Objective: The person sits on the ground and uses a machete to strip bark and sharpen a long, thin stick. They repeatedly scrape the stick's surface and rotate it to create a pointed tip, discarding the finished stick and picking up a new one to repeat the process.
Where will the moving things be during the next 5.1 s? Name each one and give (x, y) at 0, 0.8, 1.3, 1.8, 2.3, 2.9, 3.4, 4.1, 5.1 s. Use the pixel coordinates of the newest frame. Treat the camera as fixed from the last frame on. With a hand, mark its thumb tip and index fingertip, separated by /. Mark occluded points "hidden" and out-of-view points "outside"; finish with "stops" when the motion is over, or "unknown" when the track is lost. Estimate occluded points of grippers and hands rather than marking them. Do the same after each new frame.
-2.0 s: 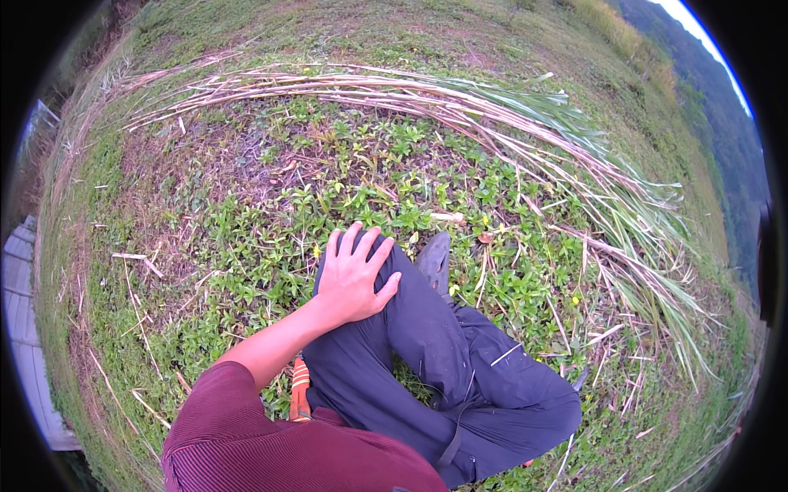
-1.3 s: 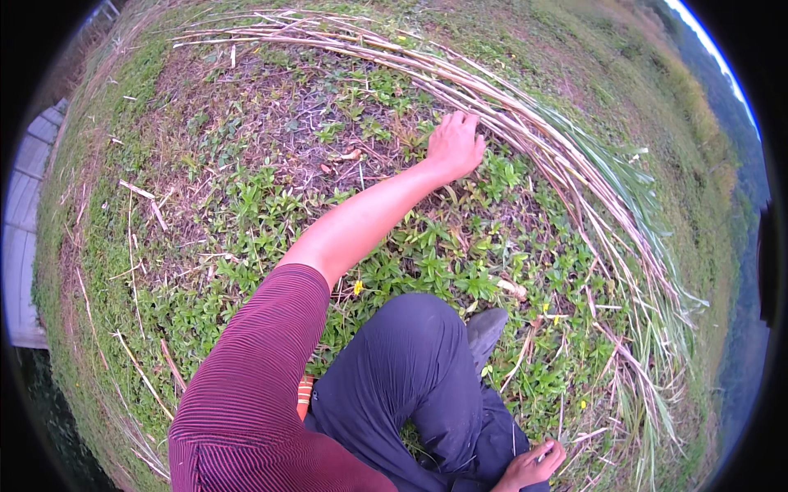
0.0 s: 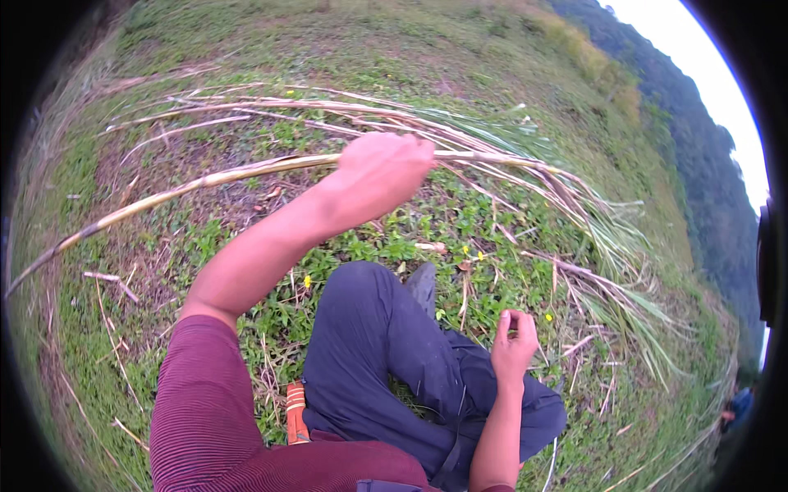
long cane stalk: (323, 160) (304, 79) (498, 217) (461, 203) (406, 228) (409, 258) (409, 262) (428, 255) (435, 261)
machete with orange-brown handle: (556, 411) (556, 411) (541, 409) (560, 430) (607, 453) (506, 328) (500, 296) (552, 287) (550, 289)
left hand: (415, 166)/(412, 160) (255, 110)/(243, 121) (484, 219)/(463, 220) (452, 204)/(445, 199) (409, 234)/(397, 230) (414, 265)/(388, 264) (411, 270)/(388, 270) (427, 261)/(409, 261) (430, 266)/(419, 261)
right hand: (507, 314)/(507, 316) (569, 360)/(568, 360) (523, 437)/(537, 436) (555, 449)/(557, 456) (573, 478)/(570, 476) (496, 340)/(499, 338) (491, 303)/(483, 305) (553, 296)/(547, 298) (556, 299)/(551, 302)

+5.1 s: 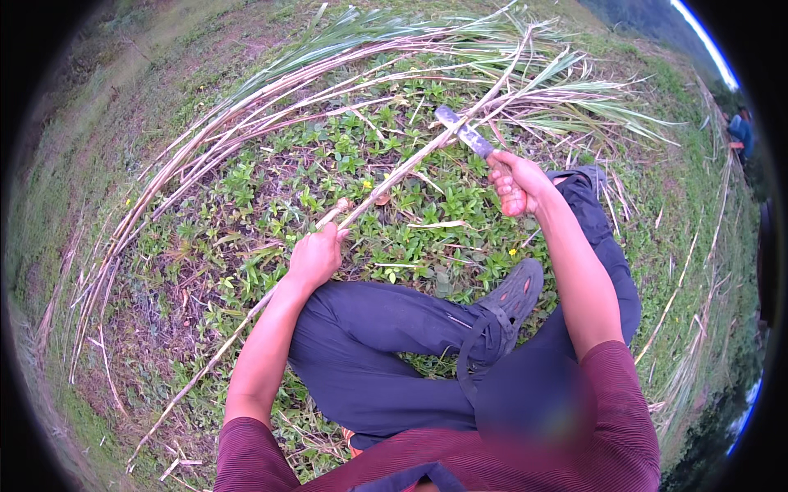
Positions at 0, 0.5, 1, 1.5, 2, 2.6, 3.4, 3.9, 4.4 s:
long cane stalk: (340, 229) (336, 238) (339, 231) (321, 222) (298, 230) (267, 280) (266, 157) (164, 59) hidden
machete with orange-brown handle: (480, 146) (461, 164) (455, 163) (475, 174) (516, 173) (522, 243) (508, 241) stops
left hand: (342, 233)/(330, 238) (341, 243)/(327, 248) (343, 233)/(330, 242) (322, 220)/(314, 226) (290, 229)/(292, 245) (258, 283)/(246, 268) (258, 172)/(250, 186) unknown
right hand: (495, 153)/(492, 160) (483, 172)/(480, 182) (460, 190)/(465, 185) (476, 196)/(485, 183) (513, 198)/(523, 197) (517, 262)/(511, 268) (500, 260)/(496, 267) (499, 258)/(494, 265) (506, 259)/(501, 265)

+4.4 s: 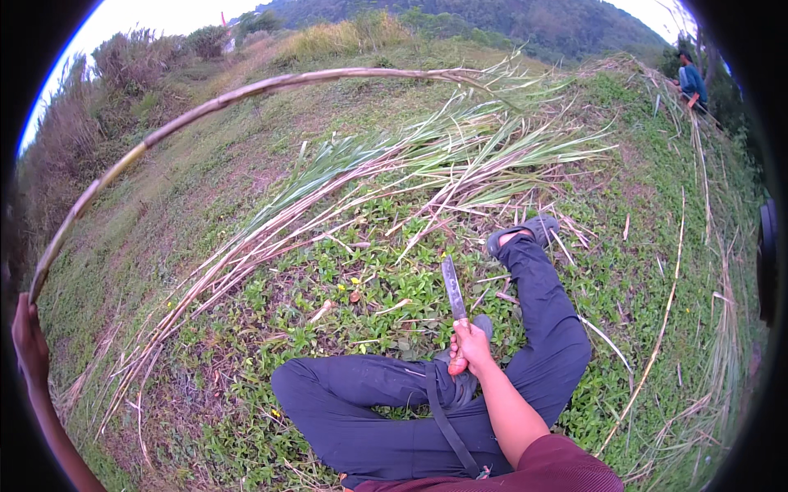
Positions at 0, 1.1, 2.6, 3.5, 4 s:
long cane stalk: (135, 153) (313, 300) (348, 310) (341, 309) (359, 300)
machete with orange-brown handle: (457, 305) (454, 304) (453, 291) (450, 267) (452, 266)
left hand: (32, 311)/(28, 298) (316, 302)/(313, 303) (381, 288)/(380, 286) (378, 279)/(379, 286) (393, 274)/(392, 275)
right hand: (454, 323)/(454, 329) (457, 322)/(456, 330) (453, 317)/(459, 312) (459, 291)/(469, 287) (464, 291)/(475, 287)

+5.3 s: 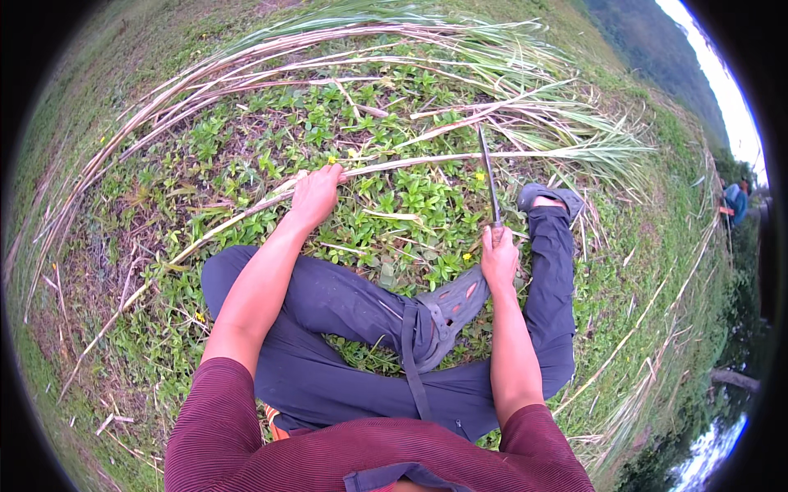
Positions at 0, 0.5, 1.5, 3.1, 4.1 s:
long cane stalk: (286, 194) (284, 189) (275, 194) (271, 195) (220, 188)
machete with orange-brown handle: (492, 197) (671, 163) (491, 208) (498, 204) (495, 219)
left hand: (335, 180)/(338, 176) (329, 179)/(335, 172) (339, 179)/(341, 177) (327, 175)/(321, 179) (295, 140)/(275, 144)
right hand: (486, 228)/(495, 232) (631, 192)/(615, 177) (485, 220)/(491, 236) (508, 213)/(505, 224) (489, 239)/(487, 254)

